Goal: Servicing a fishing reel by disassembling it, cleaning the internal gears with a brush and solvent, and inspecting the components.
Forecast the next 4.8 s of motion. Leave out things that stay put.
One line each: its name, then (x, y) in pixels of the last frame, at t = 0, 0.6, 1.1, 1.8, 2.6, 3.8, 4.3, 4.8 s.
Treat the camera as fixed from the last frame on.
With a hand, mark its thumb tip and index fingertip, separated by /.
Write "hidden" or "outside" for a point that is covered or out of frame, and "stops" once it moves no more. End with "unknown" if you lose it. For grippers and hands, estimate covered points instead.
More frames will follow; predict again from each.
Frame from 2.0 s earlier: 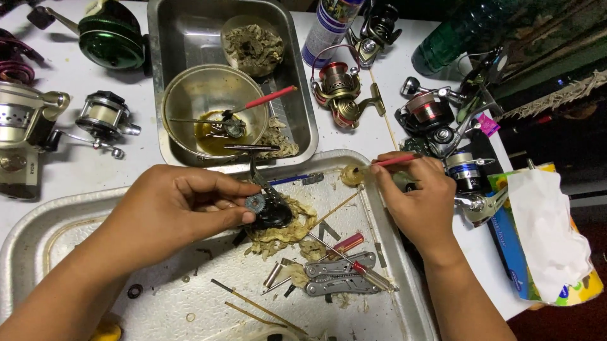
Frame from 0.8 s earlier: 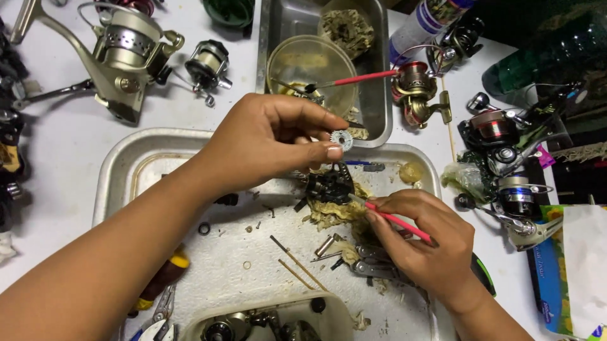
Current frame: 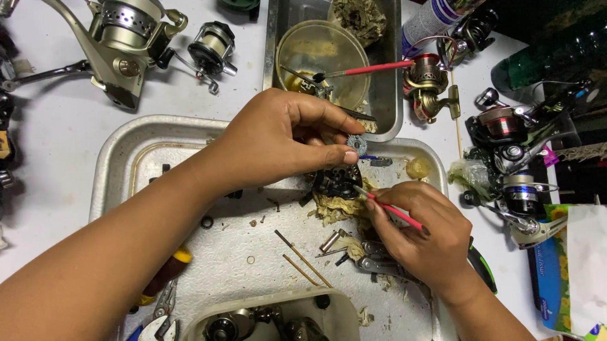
red-handled brush: (392, 209) (379, 223) (383, 243) (391, 230) (383, 251) (385, 244) (389, 224) (499, 189)
left hand: (356, 162)/(362, 133) (358, 162)/(364, 133) (356, 161)/(363, 132) (355, 162)/(363, 133) (354, 161)/(362, 131) (354, 171)/(361, 147) (356, 169)/(361, 145) (350, 169)/(355, 143)
right hand: (371, 202)/(380, 202) (358, 215)/(362, 209) (360, 221)/(358, 216) (364, 216)/(366, 212) (357, 229)/(359, 224) (363, 220)/(365, 215) (365, 208)/(368, 205) (476, 183)/(482, 179)

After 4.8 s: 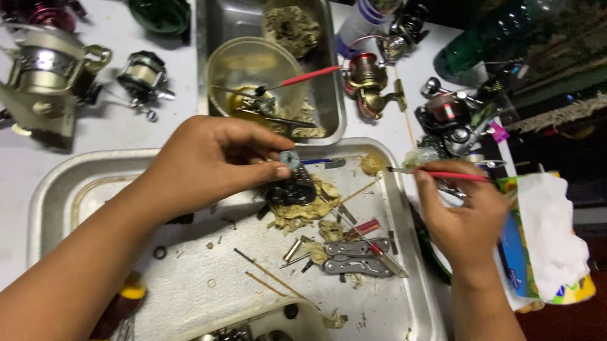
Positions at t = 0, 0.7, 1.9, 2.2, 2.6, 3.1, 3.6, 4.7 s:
red-handled brush: (440, 174) (414, 164) (342, 234) (342, 232) (340, 226) (336, 230) (339, 234) (343, 229)
right hand: (420, 172)/(424, 167) (396, 163)/(397, 162) (318, 222)/(317, 216) (318, 222)/(321, 216) (314, 218)/(314, 213) (309, 225)/(309, 218) (312, 220)/(316, 216) (315, 214)/(314, 213)

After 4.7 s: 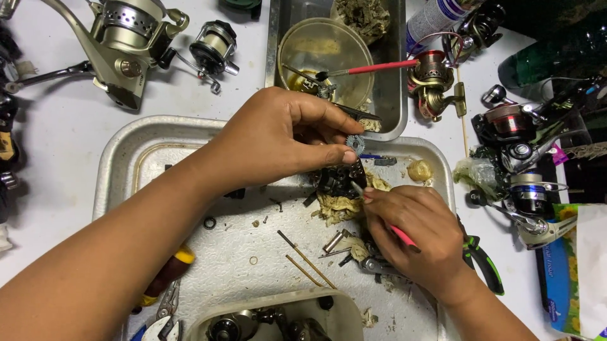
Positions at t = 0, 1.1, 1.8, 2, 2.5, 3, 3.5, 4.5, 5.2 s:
small grey gear: (355, 144) (344, 150) (352, 149) (356, 165) (351, 179) (357, 190) (356, 190) (369, 190) (381, 196)
red-handled brush: (396, 230) (448, 223) hidden hidden hidden hidden hidden hidden hidden
open black fishing reel body: (341, 179) (341, 179) (341, 179) (341, 179) (341, 179) (346, 180) (345, 179) (352, 181) (359, 189)
left hand: (355, 162)/(361, 135) (336, 162)/(346, 137) (344, 170)/(359, 136) (345, 175)/(366, 132) (344, 194)/(372, 152) (344, 169)/(352, 158) (334, 174)/(331, 167) (358, 171)/(351, 167) (361, 178)/(354, 186)
right hand: (366, 210)/(367, 208) (440, 217)/(436, 205) (386, 189)/(393, 179) (371, 166)/(372, 165) (357, 189)/(361, 175) (353, 195)/(369, 186) (355, 195)/(362, 184) (364, 197)/(375, 185) (375, 207)/(390, 189)

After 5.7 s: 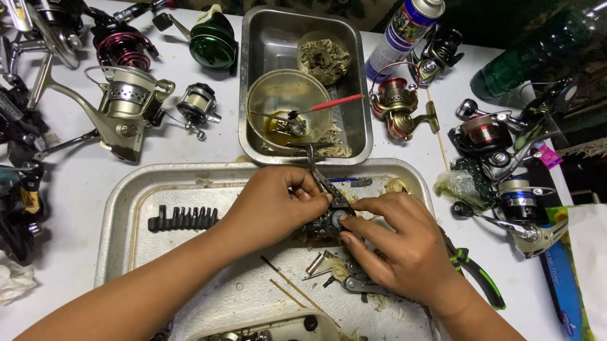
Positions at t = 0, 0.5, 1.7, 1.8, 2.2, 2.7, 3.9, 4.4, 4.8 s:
open black fishing reel body: (331, 214) (329, 214) (326, 214) (326, 214) (328, 215) (326, 217) (335, 207) (336, 209) (337, 203)
left hand: (325, 200)/(320, 209) (327, 205)/(319, 215) (321, 203)/(317, 212) (323, 202)/(318, 213) (323, 202)/(318, 212) (324, 204)/(316, 215) (333, 222)/(328, 209) (333, 227)/(328, 209) (339, 211)/(331, 201)
right hand: (344, 234)/(344, 219) (336, 234)/(341, 219) (337, 235)/(344, 218) (337, 235)/(344, 218) (335, 236)/(344, 219) (339, 235)/(341, 218) (347, 224)/(348, 200) (345, 227)/(349, 201) (353, 214)/(354, 193)

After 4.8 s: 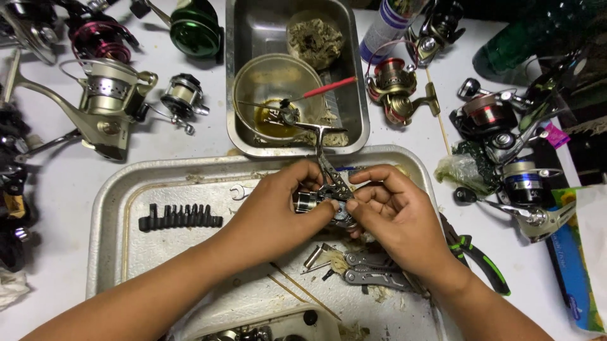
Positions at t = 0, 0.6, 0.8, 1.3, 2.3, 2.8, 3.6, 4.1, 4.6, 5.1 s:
small grey gear: (340, 210) (342, 194) (343, 194) (340, 194) (342, 194) (340, 198) hidden hidden hidden (343, 200)
left hand: (334, 204)/(326, 193) (335, 217)/(329, 180) (336, 218)/(331, 181) (335, 216)/(326, 179) (337, 216)/(330, 177) (337, 220)/(329, 182) (337, 230)/(328, 189) (335, 230)/(328, 190) (337, 229)/(330, 187) (335, 224)/(328, 184)
right hand: (349, 206)/(350, 183) (360, 211)/(354, 200) (360, 211)/(355, 197) (351, 212)/(345, 198) (345, 211)/(347, 191) (343, 211)/(344, 196) (343, 222)/(341, 202) (344, 220)/(341, 201) (342, 221)/(341, 204) (347, 209)/(354, 207)

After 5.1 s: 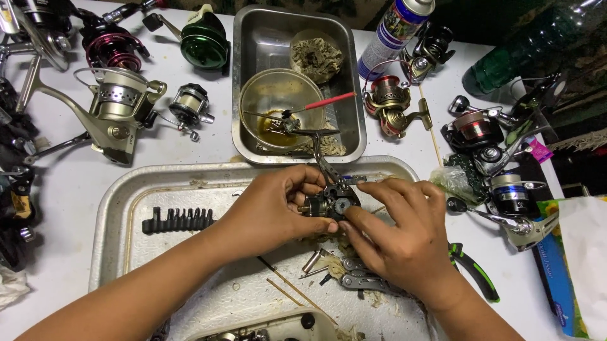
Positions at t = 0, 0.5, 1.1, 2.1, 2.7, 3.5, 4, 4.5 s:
small grey gear: (342, 206) (340, 207) hidden (341, 207) (340, 204) (344, 202) (339, 219) (340, 214)
left hand: (334, 229)/(327, 191) (337, 230)/(328, 192) (337, 239)/(330, 198) (333, 232)/(327, 192) (334, 228)/(327, 188) (335, 224)/(331, 190) (330, 230)/(330, 182) (337, 229)/(337, 202)
right hand: (346, 214)/(353, 213) (346, 218)/(346, 201) (342, 231)/(340, 214) (344, 220)/(351, 202) (342, 221)/(349, 206) (347, 221)/(354, 198) (349, 224)/(341, 198) (351, 218)/(344, 192)

